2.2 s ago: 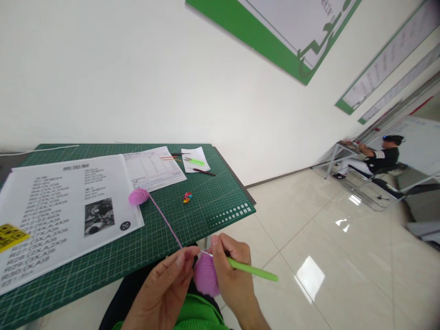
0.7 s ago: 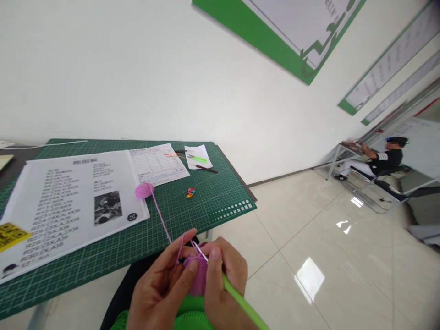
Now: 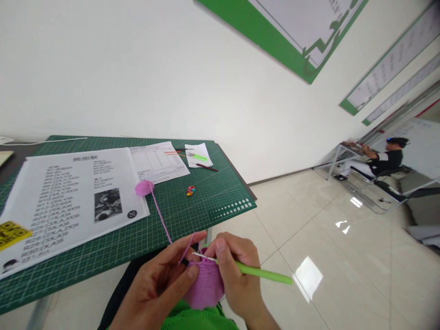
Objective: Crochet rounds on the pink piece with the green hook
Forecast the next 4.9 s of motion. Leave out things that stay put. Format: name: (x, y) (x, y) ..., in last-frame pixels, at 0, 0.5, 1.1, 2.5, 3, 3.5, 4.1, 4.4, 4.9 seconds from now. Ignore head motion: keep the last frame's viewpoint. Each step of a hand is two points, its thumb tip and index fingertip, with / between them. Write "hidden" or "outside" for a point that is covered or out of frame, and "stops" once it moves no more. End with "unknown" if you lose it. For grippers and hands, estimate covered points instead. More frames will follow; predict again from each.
green crochet hook: (247, 270) (259, 270) (249, 303) (254, 291) (257, 289) (248, 290) (233, 291) (251, 299) (269, 283)
pink crocheted piece: (205, 284) (211, 300) (203, 277) (201, 283) (210, 290) (206, 282) (201, 265) (206, 283) (210, 303)
left hand: (205, 263)/(203, 236) (206, 272)/(205, 242) (210, 268)/(204, 244) (197, 258)/(191, 232) (207, 266)/(203, 240) (210, 259)/(203, 233) (200, 252)/(196, 227) (200, 261)/(199, 233) (202, 265)/(205, 239)
right hand: (217, 239)/(206, 271) (221, 256)/(204, 284) (202, 263)/(208, 287) (214, 261)/(217, 293) (223, 257)/(219, 284) (215, 250)/(226, 283) (212, 262)/(203, 271) (220, 264)/(216, 290) (234, 257)/(233, 294)

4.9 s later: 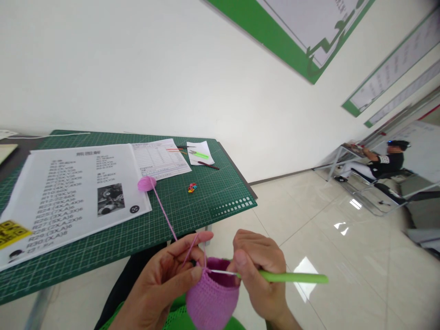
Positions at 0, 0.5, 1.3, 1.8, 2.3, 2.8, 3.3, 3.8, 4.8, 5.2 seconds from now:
green crochet hook: (269, 277) (257, 279) (254, 295) (261, 282) (268, 274) (275, 280) (241, 298) (239, 302) (256, 274) (249, 275)
pink crocheted piece: (212, 295) (213, 289) (212, 281) (214, 292) (214, 309) (214, 305) (199, 277) (199, 280) (212, 290) (209, 287)
left hand: (204, 259)/(207, 234) (210, 263)/(208, 228) (210, 266)/(200, 219) (209, 272)/(207, 228) (209, 278)/(211, 235) (209, 277)/(209, 238) (206, 264)/(197, 228) (200, 259)/(190, 224) (206, 265)/(203, 227) (208, 259)/(202, 225)
right hand: (236, 251)/(234, 288) (224, 249)/(225, 281) (224, 267)/(209, 275) (227, 256)/(222, 283) (229, 267)/(221, 297) (228, 272)/(245, 307) (204, 258)/(209, 281) (220, 275)/(202, 275) (223, 252)/(219, 276) (214, 245)/(226, 273)

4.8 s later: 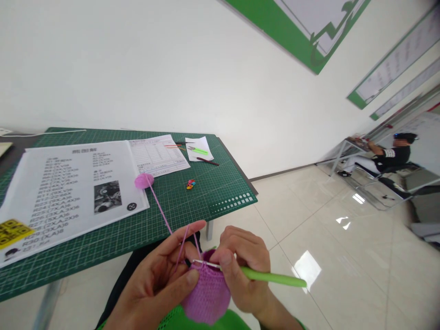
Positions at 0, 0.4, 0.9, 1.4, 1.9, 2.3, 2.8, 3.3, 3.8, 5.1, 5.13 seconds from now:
green crochet hook: (253, 274) (246, 274) (227, 291) (235, 283) (262, 280) (260, 263) (244, 283) (243, 295) (254, 284) (262, 275) (262, 275)
pink crocheted piece: (207, 291) (205, 287) (195, 258) (197, 273) (202, 289) (211, 286) (206, 275) (204, 270) (209, 283) (205, 299) (205, 299)
left hand: (201, 265)/(200, 225) (204, 258)/(198, 222) (203, 250)/(187, 219) (195, 254)/(195, 223) (199, 260)/(200, 229) (210, 263)/(209, 232) (209, 258)/(200, 225) (208, 257)/(189, 212) (207, 260)/(201, 220) (204, 262)/(205, 226) (204, 262)/(204, 226)
right hand: (219, 251)/(215, 275) (210, 243)/(222, 272) (211, 246)/(208, 270) (207, 257)/(212, 275) (222, 251)/(250, 278) (228, 244)/(241, 277) (221, 255)/(208, 262) (217, 272)/(200, 268) (226, 250)/(213, 271) (222, 255)/(216, 285) (223, 255)/(216, 285)

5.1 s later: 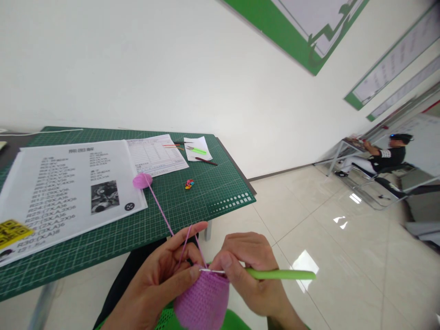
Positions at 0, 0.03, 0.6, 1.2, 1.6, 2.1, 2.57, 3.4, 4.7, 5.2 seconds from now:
green crochet hook: (260, 274) (260, 274) (266, 280) (224, 284) (240, 286) (263, 281) (252, 268) (231, 286) (231, 290) (240, 293)
pink crocheted piece: (203, 299) (203, 299) (205, 291) (193, 250) (198, 269) (202, 285) (203, 288) (194, 272) (196, 262) (197, 280)
left hand: (203, 261)/(203, 226) (202, 261)/(203, 226) (203, 256)/(200, 221) (201, 246)/(181, 212) (198, 247)/(186, 213) (199, 250)/(188, 214) (196, 260)/(195, 219) (200, 249)/(188, 216) (202, 252)/(173, 210) (196, 263)/(194, 220)
right hand: (221, 255)/(214, 284) (221, 255)/(215, 285) (219, 263)/(224, 289) (211, 250)/(201, 260) (219, 262)/(198, 263) (224, 255)/(217, 283) (221, 247)/(215, 274) (198, 243)/(213, 272) (212, 246)/(213, 273) (220, 271)/(207, 281)

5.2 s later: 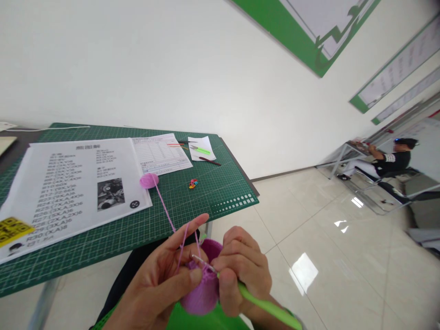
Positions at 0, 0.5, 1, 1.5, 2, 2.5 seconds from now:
green crochet hook: (247, 295) (269, 292) (268, 272) (250, 284) (255, 282) (260, 280)
pink crocheted piece: (203, 280) (210, 298) (212, 293) (209, 279) (206, 270) (217, 254)
left hand: (202, 263)/(200, 220) (203, 268)/(204, 222) (208, 267)/(208, 224) (212, 262)/(204, 222) (198, 244)/(192, 220) (204, 247)/(205, 235)
right hand: (227, 272)/(213, 282) (241, 259)/(233, 293) (248, 254)/(243, 287) (228, 250)/(211, 260) (241, 258)/(212, 267) (246, 247)/(221, 243)

